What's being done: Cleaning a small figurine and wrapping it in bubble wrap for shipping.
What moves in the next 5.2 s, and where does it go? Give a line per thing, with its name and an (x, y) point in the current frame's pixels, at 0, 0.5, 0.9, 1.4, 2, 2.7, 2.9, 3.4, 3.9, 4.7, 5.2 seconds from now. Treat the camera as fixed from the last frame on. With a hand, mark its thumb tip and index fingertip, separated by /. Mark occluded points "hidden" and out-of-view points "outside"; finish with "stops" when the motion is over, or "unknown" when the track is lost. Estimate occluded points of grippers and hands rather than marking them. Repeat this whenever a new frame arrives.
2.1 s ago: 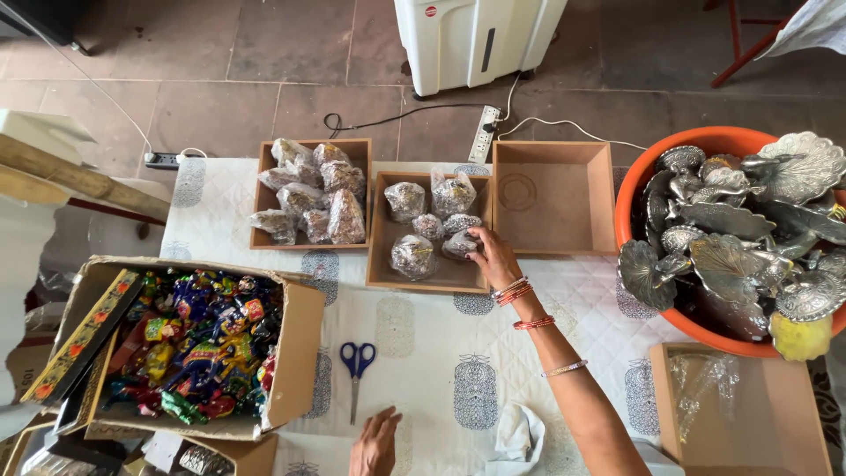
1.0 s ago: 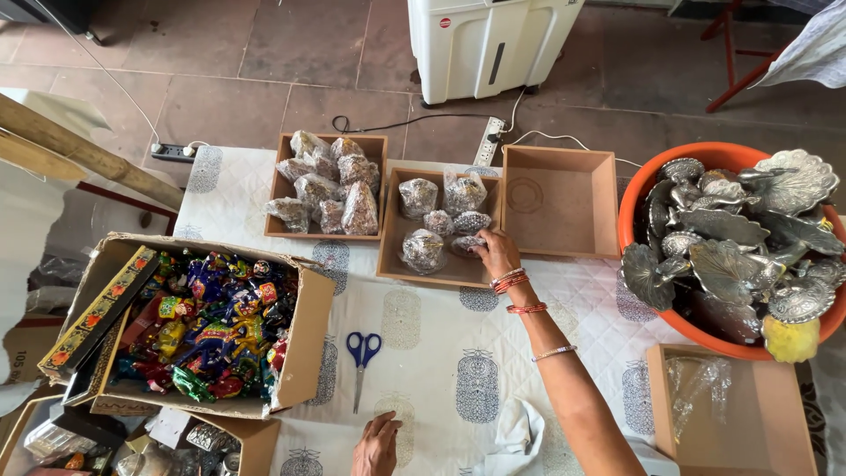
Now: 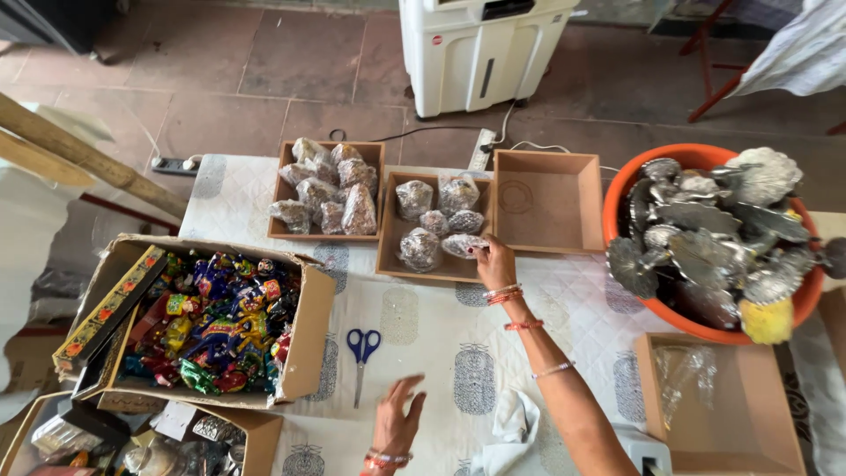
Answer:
small metal figurine wrapped in clear plastic: (463, 246) (454, 360) (429, 458) (439, 467) (460, 468) outside outside outside (459, 457) (519, 466) (495, 456)
left hand: (422, 393)/(421, 376) (468, 399)/(447, 353) outside/(451, 464) (423, 464)/outside (441, 467)/outside outside outside outside outside/(456, 462) outside/(515, 474) outside/(493, 468)
right hand: (474, 247)/(480, 241) (457, 380)/(461, 370) outside outside outside outside outside outside outside outside outside

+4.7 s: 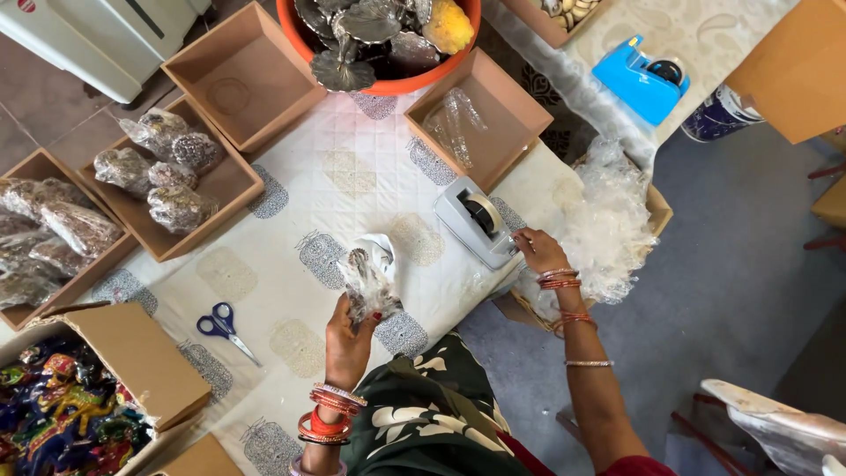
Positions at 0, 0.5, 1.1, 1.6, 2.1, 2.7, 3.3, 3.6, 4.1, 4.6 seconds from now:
small metal figurine wrapped in clear plastic: (369, 284) (348, 294) (346, 293) (349, 293) (347, 300) (345, 318) (340, 323) (341, 326) (330, 349) (330, 350)
left hand: (378, 315)/(370, 292) (362, 318)/(354, 303) (360, 320)/(351, 304) (363, 321)/(354, 304) (364, 334)/(349, 304) (361, 354)/(346, 320) (351, 360)/(340, 328) (354, 360)/(339, 326) (343, 385)/(336, 347) (337, 382)/(335, 347)
right hand: (520, 234)/(518, 234) (525, 238)/(521, 238) (523, 260)/(522, 259) (517, 261)/(516, 261) (520, 265)/(517, 261) (518, 265)/(516, 263) (505, 287)/(506, 283) (473, 307)/(470, 300) (371, 357)/(362, 366) (360, 353)/(352, 364)

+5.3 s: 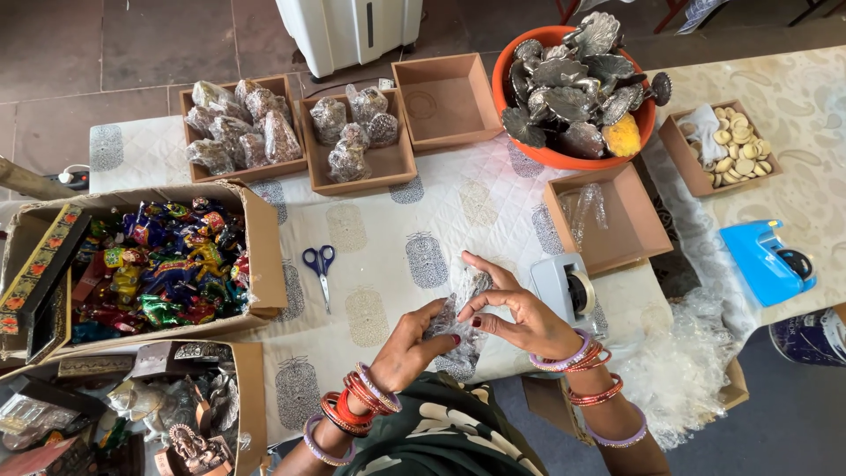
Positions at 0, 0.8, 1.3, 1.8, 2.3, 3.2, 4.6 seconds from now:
small metal figurine wrapped in clear plastic: (461, 315) (464, 322) (464, 307) (428, 271) (417, 251) (400, 163) (390, 145)
left hand: (455, 343)/(460, 317) (458, 348)/(463, 314) (445, 335)/(452, 314) (432, 306)/(430, 278) (437, 292)/(403, 247) (376, 266)/(357, 251) (381, 276)/(362, 258)
right hand: (472, 329)/(465, 324) (465, 329)/(468, 262) (455, 304)/(454, 293) (470, 301)/(470, 280) (425, 280)/(424, 256) (410, 169)/(409, 164) (404, 155)/(400, 142)

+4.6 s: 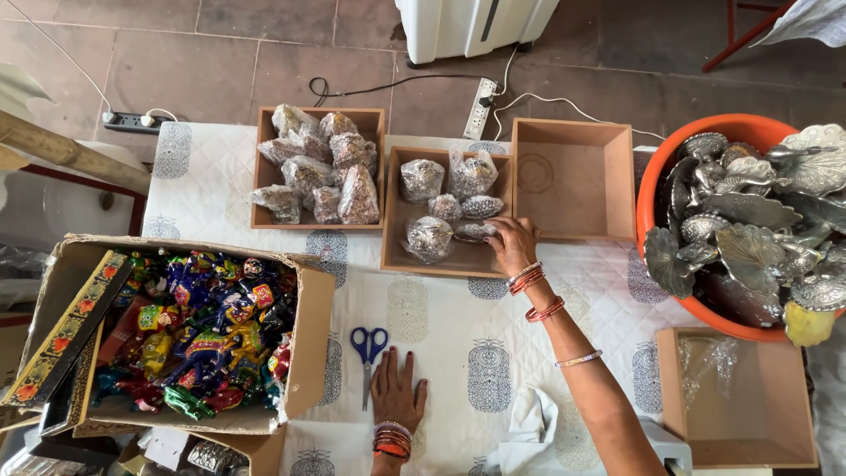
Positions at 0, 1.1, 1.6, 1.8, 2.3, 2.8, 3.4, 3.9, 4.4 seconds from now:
small metal figurine wrapped in clear plastic: (475, 233) (460, 249) stops
left hand: (423, 381)/(407, 353) (424, 408)/(401, 367) outside (427, 457)/(424, 425) outside/(316, 464) outside outside outside outside/(95, 470)
right hand: (488, 238)/(487, 223) outside outside (500, 455)/(519, 423) (493, 456)/(498, 422) (488, 448)/(494, 413) (490, 447)/(494, 416) (490, 445)/(494, 412) (489, 451)/(497, 414)

